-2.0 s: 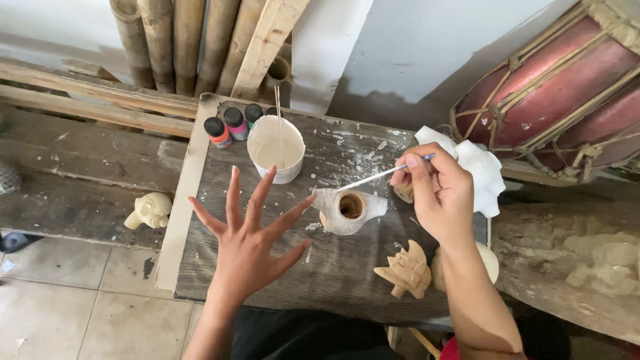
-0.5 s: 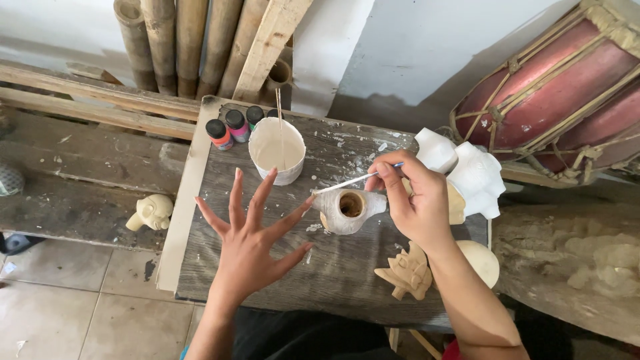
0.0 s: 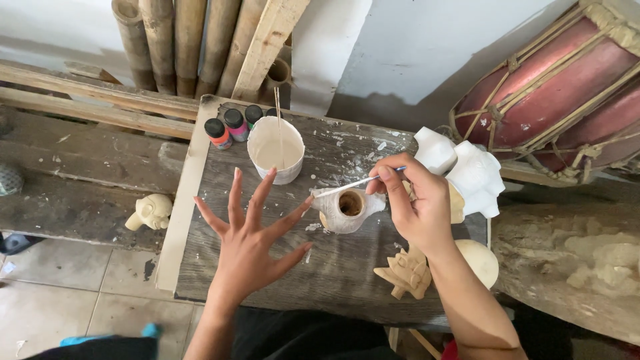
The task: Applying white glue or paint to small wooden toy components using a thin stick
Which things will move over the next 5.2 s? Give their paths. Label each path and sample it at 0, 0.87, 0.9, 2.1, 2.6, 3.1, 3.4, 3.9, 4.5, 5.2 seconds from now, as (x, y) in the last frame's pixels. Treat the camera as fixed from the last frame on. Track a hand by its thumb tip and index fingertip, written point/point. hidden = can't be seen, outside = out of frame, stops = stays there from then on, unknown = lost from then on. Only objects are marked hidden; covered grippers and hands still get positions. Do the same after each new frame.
thin paintbrush with blue end: (361, 182) (362, 180) (365, 181) (400, 176) (398, 179) (389, 185) (377, 198) (349, 236) (362, 219) (322, 131)
left hand: (312, 245)/(312, 202) (312, 246)/(312, 204) (312, 246)/(312, 204) (313, 241)/(312, 200) (312, 240)/(314, 200) (311, 240)/(312, 201) (310, 240)/(312, 201) (293, 232)/(312, 199) stops
right hand: (382, 169)/(373, 178) (389, 167)/(379, 175) (389, 167)/(379, 176) (432, 164)/(418, 174) (427, 165)/(414, 178) (418, 177)/(403, 183) (403, 188)/(391, 195) (364, 236)/(353, 245) (383, 224)/(373, 226) (338, 120)/(330, 123)

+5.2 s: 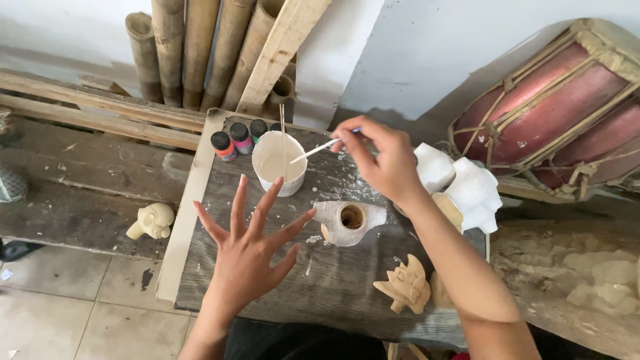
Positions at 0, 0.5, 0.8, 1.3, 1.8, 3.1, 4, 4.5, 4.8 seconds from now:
thin paintbrush with blue end: (325, 146) (279, 162) (276, 163) (308, 139) (330, 144) (403, 193) (407, 196) (422, 205) (421, 205)
right hand: (341, 136)/(333, 138) (280, 161)/(277, 169) (278, 159)/(290, 174) (319, 124)/(312, 133) (351, 126)/(344, 135) (443, 175)/(427, 188) (444, 185)/(429, 194) (464, 195)/(446, 204) (463, 197)/(443, 205)

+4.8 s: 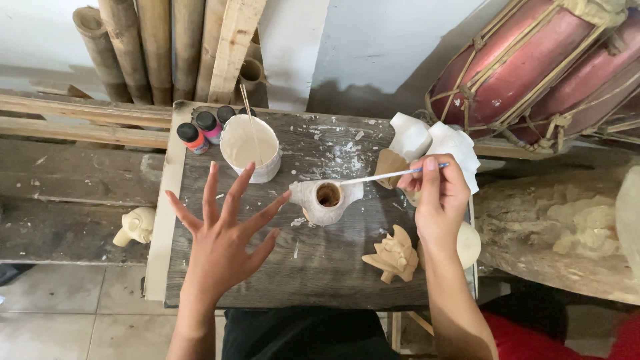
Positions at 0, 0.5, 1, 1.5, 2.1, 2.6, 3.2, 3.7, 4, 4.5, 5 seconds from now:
thin paintbrush with blue end: (393, 174) (399, 196) (397, 187) (395, 178) (398, 180) (401, 185) (403, 224) (405, 220) (410, 207) (400, 191) (403, 199)
wooden puppet torso with neck hole, partly painted white: (326, 199) (327, 199) (327, 198) (326, 198) (326, 198) (327, 198) (326, 221) (328, 217) (326, 202) (323, 196) (323, 195)
left hand: (276, 232)/(289, 197) (278, 232)/(289, 200) (276, 232)/(289, 199) (276, 232)/(289, 198) (276, 232)/(289, 198) (276, 233)/(289, 200) (271, 256)/(288, 226) (273, 249)/(290, 220) (275, 237)/(292, 208) (272, 229)/(288, 203) (272, 226)/(289, 199)
right hand: (432, 160)/(415, 171) (443, 187)/(424, 194) (438, 177)/(420, 186) (437, 169)/(420, 177) (437, 171)/(420, 181) (440, 175)/(422, 185) (439, 216)/(422, 225) (441, 211)/(424, 219) (449, 204)/(433, 209) (437, 188)/(422, 193) (444, 198)/(427, 202)

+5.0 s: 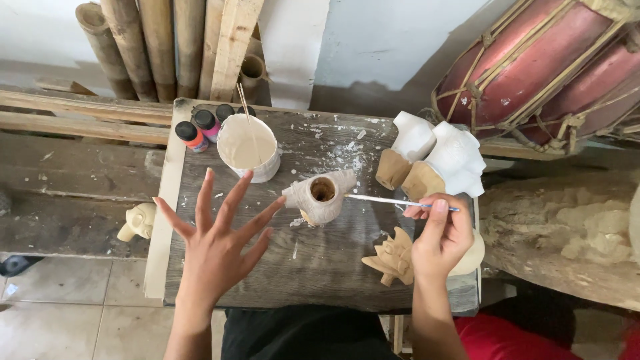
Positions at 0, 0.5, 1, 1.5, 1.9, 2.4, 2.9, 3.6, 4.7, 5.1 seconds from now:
thin paintbrush with blue end: (402, 202) (398, 195) (401, 195) (388, 186) (376, 180) (363, 183) (386, 188) (392, 191) (390, 207) (387, 209)
left hand: (267, 227)/(285, 201) (267, 227)/(283, 201) (267, 224)/(283, 198) (266, 223)/(280, 197) (267, 224)/(281, 196) (267, 224)/(281, 196) (268, 224)/(282, 197) (270, 213)/(280, 181) (290, 232)/(282, 196) (296, 240)/(268, 191)
right hand: (444, 202)/(427, 205) (441, 196)/(423, 198) (444, 196)/(426, 200) (429, 184)/(410, 189) (411, 178)/(394, 182) (396, 182)/(381, 183) (426, 186)/(408, 190) (429, 192)/(410, 195) (424, 206)/(405, 214) (421, 208)/(402, 216)

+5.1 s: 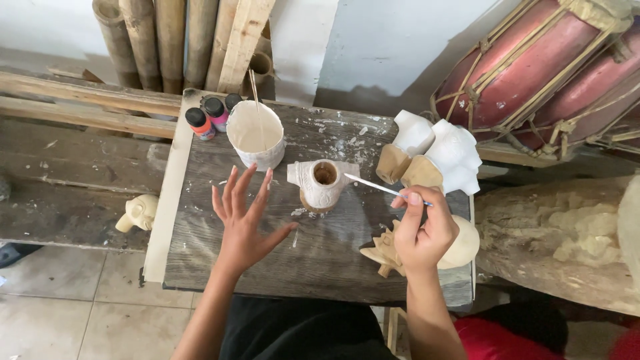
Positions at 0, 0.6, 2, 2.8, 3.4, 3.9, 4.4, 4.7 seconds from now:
thin paintbrush with blue end: (388, 190) (388, 192) (401, 186) (263, 120) (242, 128) (322, 126) (320, 146) (321, 140)
left hand: (298, 225)/(274, 174) (310, 221)/(292, 193) stops
right hand: (420, 189)/(402, 198) (419, 191)/(401, 200) (431, 184)/(413, 192) (266, 109)/(265, 117) (237, 121)/(246, 127) (340, 100)/(332, 117) (341, 121)/(333, 138) (342, 115)/(333, 132)

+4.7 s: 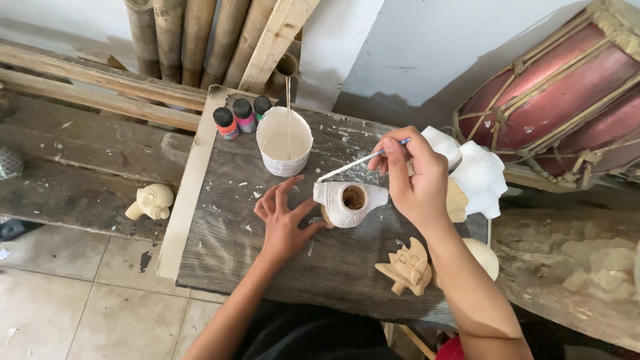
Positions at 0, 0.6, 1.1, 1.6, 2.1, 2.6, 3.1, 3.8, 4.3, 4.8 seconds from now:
thin paintbrush with blue end: (363, 160) (363, 176) (360, 196) (358, 208) (355, 206) (366, 184) (366, 183) (357, 224) (350, 233) (366, 229)
right hand: (388, 138)/(376, 153) (385, 157)/(374, 170) (380, 186)/(369, 198) (372, 203)/(363, 214) (375, 199)/(364, 212) (395, 176)/(379, 184) (394, 174)/(380, 184) (375, 231)/(361, 232) (362, 250)/(353, 244) (385, 244)/(371, 237)

